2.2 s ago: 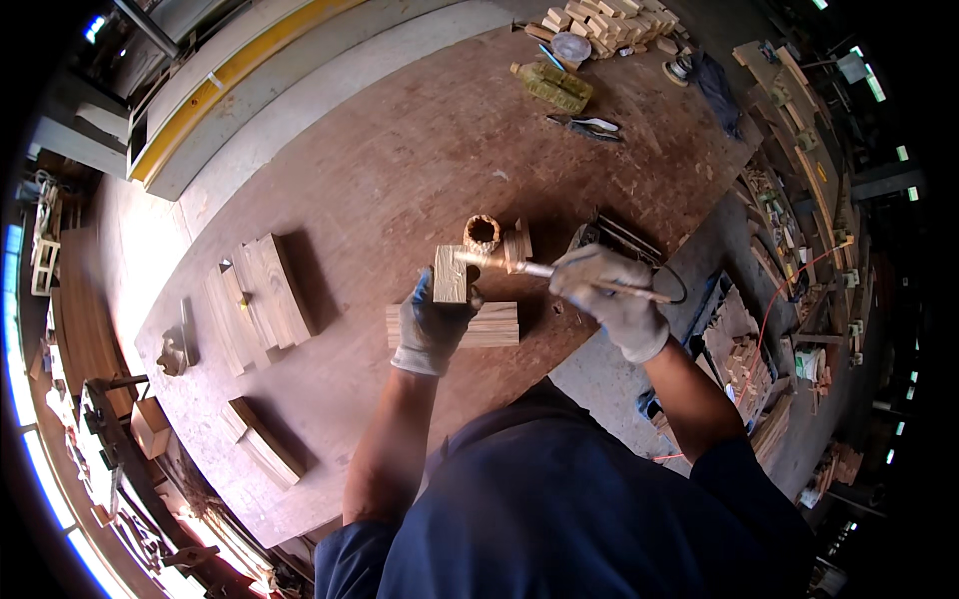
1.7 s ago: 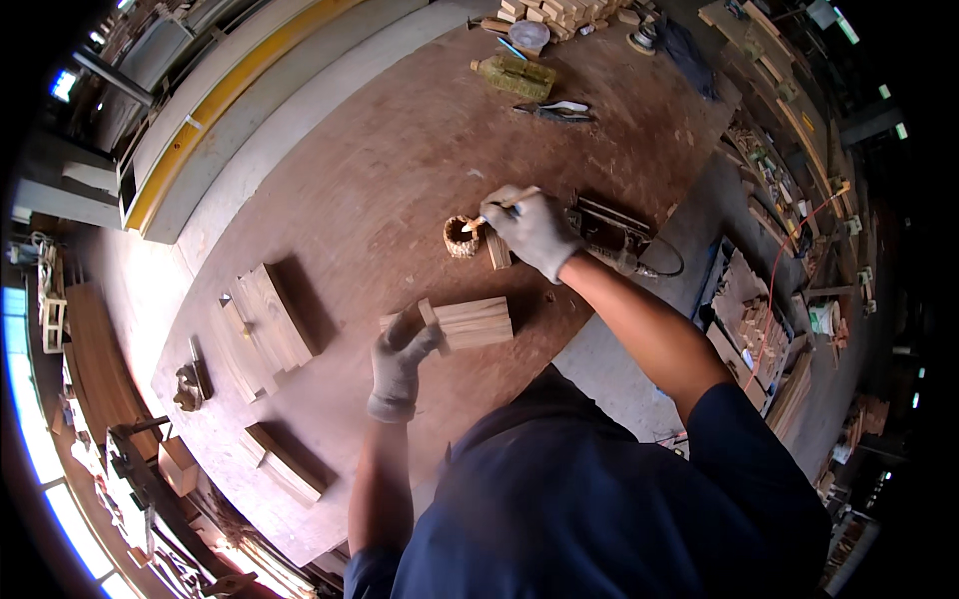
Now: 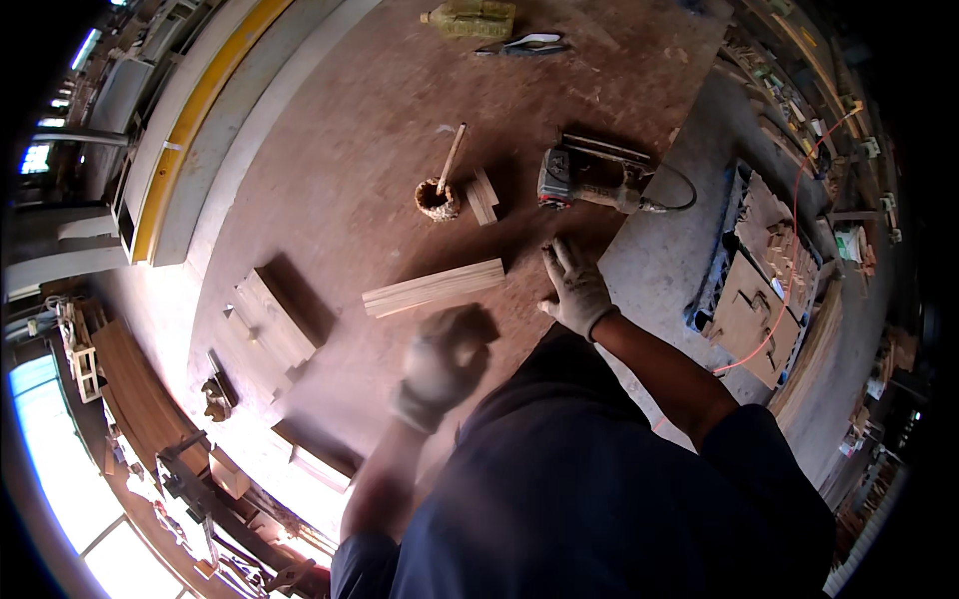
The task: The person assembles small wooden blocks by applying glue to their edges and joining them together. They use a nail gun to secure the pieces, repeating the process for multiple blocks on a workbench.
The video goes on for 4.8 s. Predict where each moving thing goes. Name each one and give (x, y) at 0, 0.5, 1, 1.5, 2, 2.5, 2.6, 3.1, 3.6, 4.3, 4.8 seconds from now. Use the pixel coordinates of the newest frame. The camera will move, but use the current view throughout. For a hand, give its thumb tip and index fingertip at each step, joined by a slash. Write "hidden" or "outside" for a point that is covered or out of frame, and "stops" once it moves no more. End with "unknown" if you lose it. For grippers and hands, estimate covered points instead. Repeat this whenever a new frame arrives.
small wooden block: (477, 325) (484, 290) (486, 275) stops
left hand: (476, 343)/(484, 318) (483, 311)/(488, 271) (474, 295)/(480, 256) (476, 292)/(483, 256) (476, 290)/(484, 255) (476, 295)/(477, 255) (476, 292)/(477, 256) (478, 288)/(480, 259) (480, 288)/(481, 258) (483, 284)/(481, 259) (483, 284)/(488, 259)
right hand: (543, 304)/(548, 247) (538, 305)/(546, 249) (534, 306)/(542, 253) (534, 306)/(540, 253) (534, 308)/(539, 253) (534, 308)/(541, 253) (534, 307)/(541, 252) (534, 307)/(540, 252) (490, 286)/(499, 276) stops

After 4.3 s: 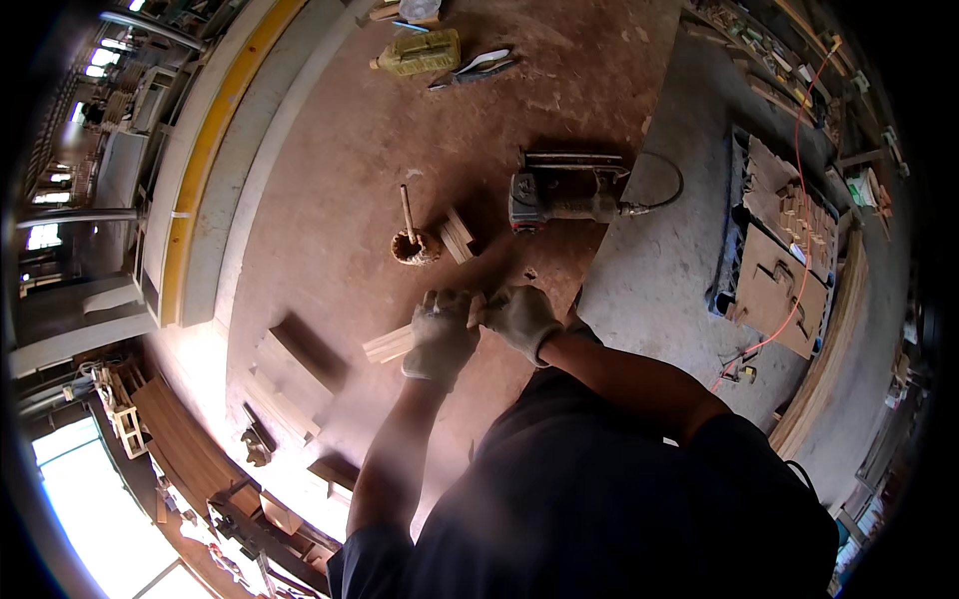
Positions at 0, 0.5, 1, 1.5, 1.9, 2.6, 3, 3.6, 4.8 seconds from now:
pneumatic nail gun: (563, 193) (563, 193) (563, 193) (556, 192) (557, 192) (552, 282) (545, 299) (541, 296) (557, 283)
right hand: (477, 316)/(491, 312) (479, 316)/(489, 312) (477, 314)/(489, 310) (558, 227)/(550, 199) (563, 211)/(549, 184) (563, 299)/(552, 277) (554, 316)/(545, 298) (550, 314)/(543, 297) (565, 309)/(558, 284)

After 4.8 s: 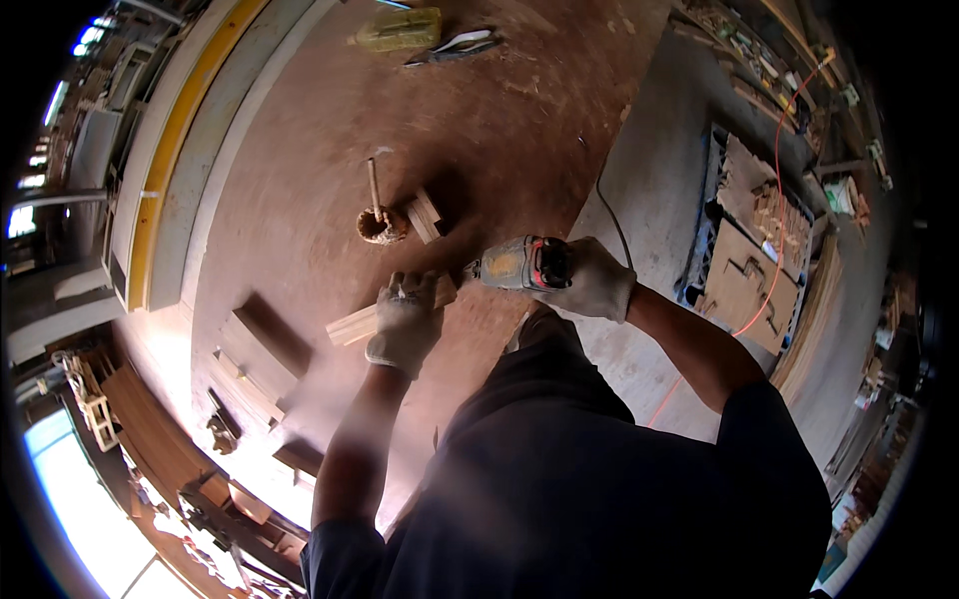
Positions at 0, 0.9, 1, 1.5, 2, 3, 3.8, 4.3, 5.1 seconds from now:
pneumatic nail gun: (527, 265) (374, 255) (363, 262) (345, 286) (352, 293) (350, 292) (351, 299) (402, 263) (519, 190)
left hand: (438, 308)/(433, 274) (483, 270)/(472, 259) (486, 270)/(477, 253) (494, 261)/(493, 236) (490, 254)/(484, 225) (481, 257)/(461, 223) (482, 253)/(456, 224) (470, 272)/(471, 260) (420, 312)/(415, 278)
right hand: (535, 292)/(528, 267) (410, 276)/(409, 249) (399, 282)/(402, 258) (373, 301)/(387, 272) (383, 296)/(398, 271) (377, 292)/(383, 270) (378, 295)/(391, 277) (437, 284)/(470, 238) (516, 211)/(518, 193)

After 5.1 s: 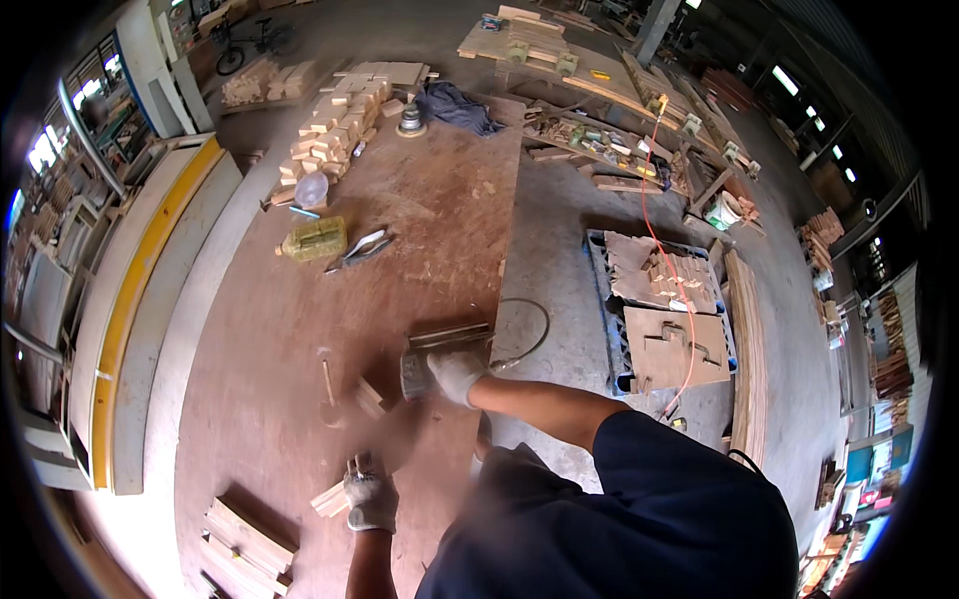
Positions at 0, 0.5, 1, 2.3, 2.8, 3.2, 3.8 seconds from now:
pneumatic nail gun: (439, 359) (443, 361) (432, 339) stops
stack of wooden slats: (331, 499) (331, 499) (331, 499) (331, 499) (346, 457) (355, 471) (354, 487)
single wooden slat: (337, 506) (337, 506) (339, 507) (356, 578) (388, 482) (372, 481) hidden
left hand: (387, 478)/(375, 450) (388, 474)/(378, 448) (389, 471)/(380, 448) (374, 581)/(353, 575) (402, 487)/(392, 467) (409, 494)/(390, 483) (408, 512)/(396, 507)
right hand: (442, 377)/(439, 362) (450, 377)/(435, 357) (433, 393)/(415, 371) (434, 457)/(410, 419) (415, 435)/(403, 408) (419, 450)/(402, 425) (408, 461)/(393, 444)

